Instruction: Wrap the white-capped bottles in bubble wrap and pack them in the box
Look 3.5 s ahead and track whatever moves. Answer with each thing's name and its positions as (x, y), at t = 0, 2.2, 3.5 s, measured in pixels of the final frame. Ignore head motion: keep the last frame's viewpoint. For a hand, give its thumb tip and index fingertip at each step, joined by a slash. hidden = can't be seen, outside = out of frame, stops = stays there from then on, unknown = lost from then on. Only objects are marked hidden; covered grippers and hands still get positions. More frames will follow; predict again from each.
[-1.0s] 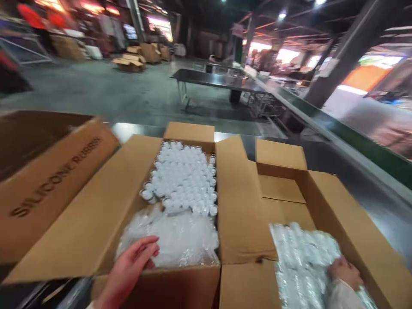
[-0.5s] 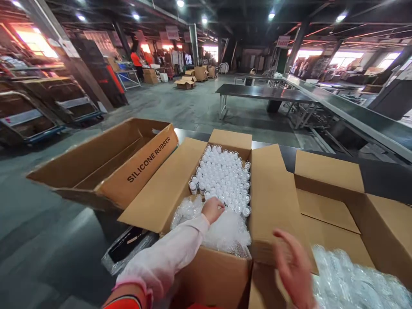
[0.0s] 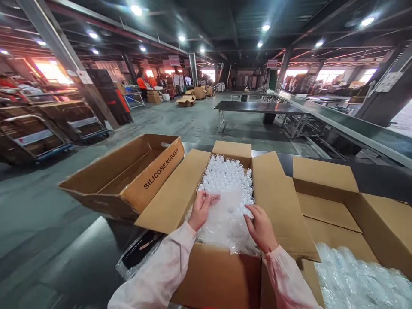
clear bubble wrap pouch: (224, 209) (245, 239) (211, 267)
small white-capped bottle: (248, 212) (223, 251) (213, 263)
left hand: (212, 195)/(209, 197) (225, 247)/(229, 254) (216, 298)/(229, 275)
right hand: (245, 217)/(242, 207) (234, 251)/(229, 244) (223, 279)/(221, 232)

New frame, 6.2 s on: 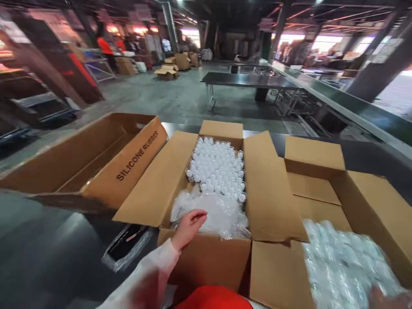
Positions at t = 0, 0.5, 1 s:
clear bubble wrap pouch: (216, 212) (213, 180) (218, 210)
left hand: (208, 213)/(207, 212) (203, 176)/(200, 176) (206, 221)/(205, 206)

